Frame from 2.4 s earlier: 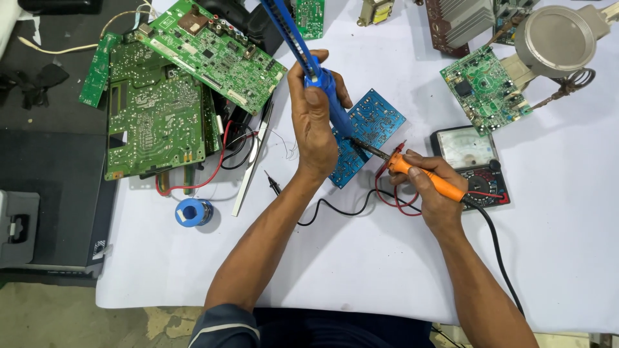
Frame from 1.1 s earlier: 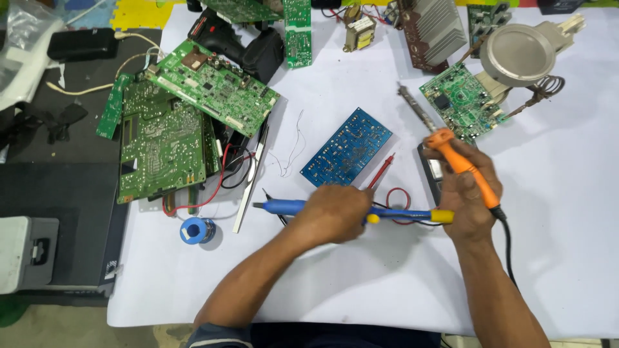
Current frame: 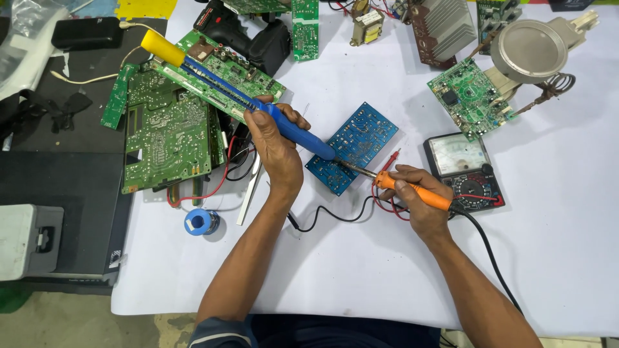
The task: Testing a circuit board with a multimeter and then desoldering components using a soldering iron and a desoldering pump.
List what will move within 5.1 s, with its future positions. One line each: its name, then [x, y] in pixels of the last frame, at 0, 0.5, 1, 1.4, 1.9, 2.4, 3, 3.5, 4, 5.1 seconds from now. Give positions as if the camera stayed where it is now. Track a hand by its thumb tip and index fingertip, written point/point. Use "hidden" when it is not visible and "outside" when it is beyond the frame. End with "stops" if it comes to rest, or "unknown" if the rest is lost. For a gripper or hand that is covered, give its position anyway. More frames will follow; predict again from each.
orange soldering iron: [399, 186] [522, 145] [392, 190] [415, 183] [399, 185] [412, 182] [401, 184] [403, 184] [383, 195] [431, 176]
blue and yellow desoldering pump: [257, 108] [350, 163] [348, 224] [278, 109] [250, 112] [255, 109] [351, 226] [254, 103] [229, 104] [360, 213]
left hand: [256, 115]/[272, 96] [352, 181]/[342, 159] [373, 236]/[377, 220] [307, 138]/[300, 112] [247, 121]/[266, 97] [273, 121]/[281, 100] [376, 234]/[377, 220] [279, 143]/[286, 94] [210, 111]/[239, 82] [359, 221]/[365, 207]
right hand: [394, 181]/[391, 179] [535, 170]/[526, 140] [404, 206]/[388, 174] [420, 177]/[414, 178] [402, 179]/[396, 182] [421, 174]/[415, 173] [413, 200]/[396, 174] [406, 182]/[403, 175] [376, 196]/[373, 188] [456, 192]/[431, 162]

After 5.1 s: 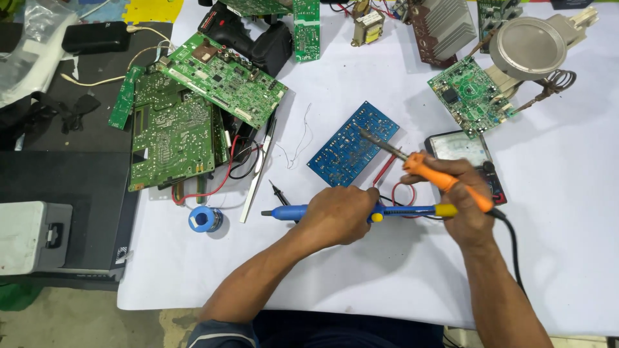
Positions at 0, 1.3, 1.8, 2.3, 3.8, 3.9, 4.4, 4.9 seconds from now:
orange soldering iron: [428, 173] [380, 191] [380, 191] [499, 152] [390, 194] [396, 194] [431, 175] [459, 162]
blue and yellow desoldering pump: [360, 212] [227, 107] [238, 106] [366, 214] [249, 116] [246, 116] [368, 220] [349, 194]
left hand: [359, 219]/[365, 206] [215, 109]/[241, 94] [241, 108]/[258, 98] [369, 231]/[362, 211] [249, 124]/[273, 110] [246, 126]/[271, 112] [372, 230]/[378, 214] [341, 208]/[350, 187]
right hand: [453, 188]/[428, 159] [378, 185]/[370, 180] [378, 188]/[372, 185] [517, 175]/[508, 144] [396, 189]/[389, 190] [413, 183]/[404, 182] [450, 195]/[432, 169] [470, 171]/[457, 159]

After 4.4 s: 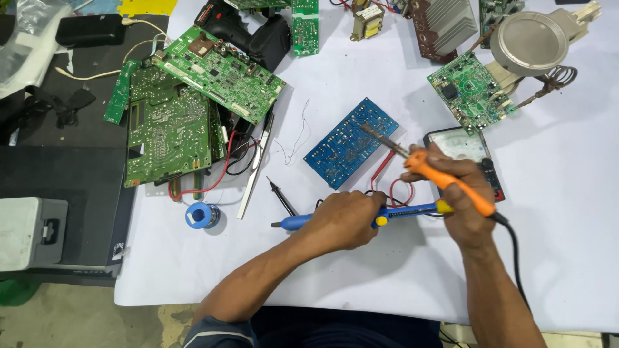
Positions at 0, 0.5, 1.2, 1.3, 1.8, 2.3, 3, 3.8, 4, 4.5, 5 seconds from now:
orange soldering iron: [429, 171] [458, 158] [398, 190] [398, 190] [535, 154] [383, 190] [392, 194] [475, 158] [522, 150] [431, 166] [396, 191]
blue and yellow desoldering pump: [366, 216] [347, 189] [255, 111] [261, 111] [319, 139] [356, 233] [229, 114] [250, 112] [362, 207] [349, 218] [234, 117]
left hand: [370, 226]/[376, 209] [339, 203]/[348, 182] [255, 125]/[274, 99] [261, 127]/[279, 101] [342, 175]/[329, 136] [378, 242]/[377, 225] [222, 133]/[256, 97] [274, 148]/[283, 116] [363, 224]/[353, 203] [350, 230]/[358, 207] [228, 131]/[261, 107]
right hand: [449, 190]/[431, 164] [469, 167]/[456, 154] [401, 180]/[394, 187] [401, 181]/[395, 188] [556, 181]/[543, 147] [419, 217]/[385, 184] [391, 190]/[386, 189] [490, 170]/[481, 151] [552, 180]/[527, 140] [444, 187]/[427, 161] [397, 182]/[394, 189]

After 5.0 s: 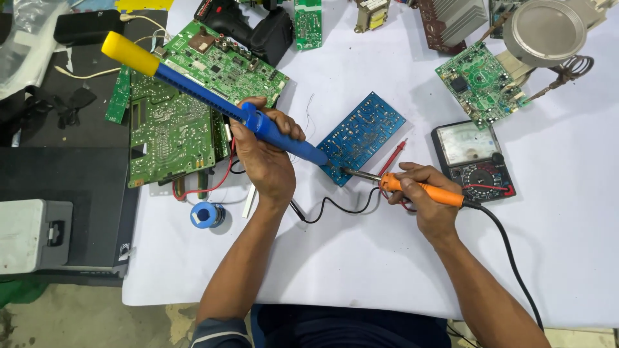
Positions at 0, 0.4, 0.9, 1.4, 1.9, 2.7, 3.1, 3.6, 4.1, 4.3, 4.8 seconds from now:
orange soldering iron: [404, 187] [403, 186] [569, 143] [415, 177] [424, 174] [446, 166] [473, 158] [458, 160] [412, 176] [411, 176] [538, 146]
blue and yellow desoldering pump: [238, 113] [256, 114] [357, 166] [360, 234] [256, 106] [264, 106] [374, 218] [340, 190] [259, 99] [273, 100] [297, 117]
left hand: [232, 128]/[266, 102] [254, 131]/[281, 105] [362, 195]/[345, 166] [370, 243]/[381, 215] [246, 124]/[273, 90] [281, 126]/[286, 95] [370, 235]/[371, 211] [333, 206]/[343, 178] [260, 112]/[278, 87] [277, 114]/[291, 89] [334, 152]/[316, 120]
right hand: [405, 178]/[402, 184] [404, 178]/[400, 183] [588, 168]/[572, 140] [431, 191]/[416, 167] [424, 167]/[420, 172] [460, 163]/[448, 161] [501, 185]/[486, 148] [463, 170]/[454, 151] [414, 168]/[409, 171] [413, 170]/[408, 173] [549, 164]/[543, 142]

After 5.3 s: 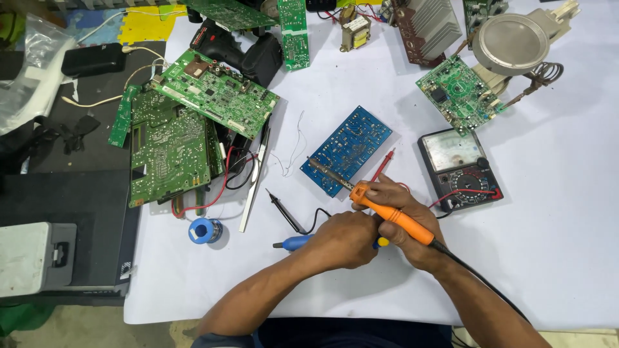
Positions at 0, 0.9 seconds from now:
orange soldering iron: [375, 204] [405, 180]
blue and yellow desoldering pump: [340, 242] [261, 120]
left hand: [369, 246]/[371, 234] [268, 131]/[277, 109]
right hand: [381, 224]/[368, 193] [400, 173]/[397, 175]

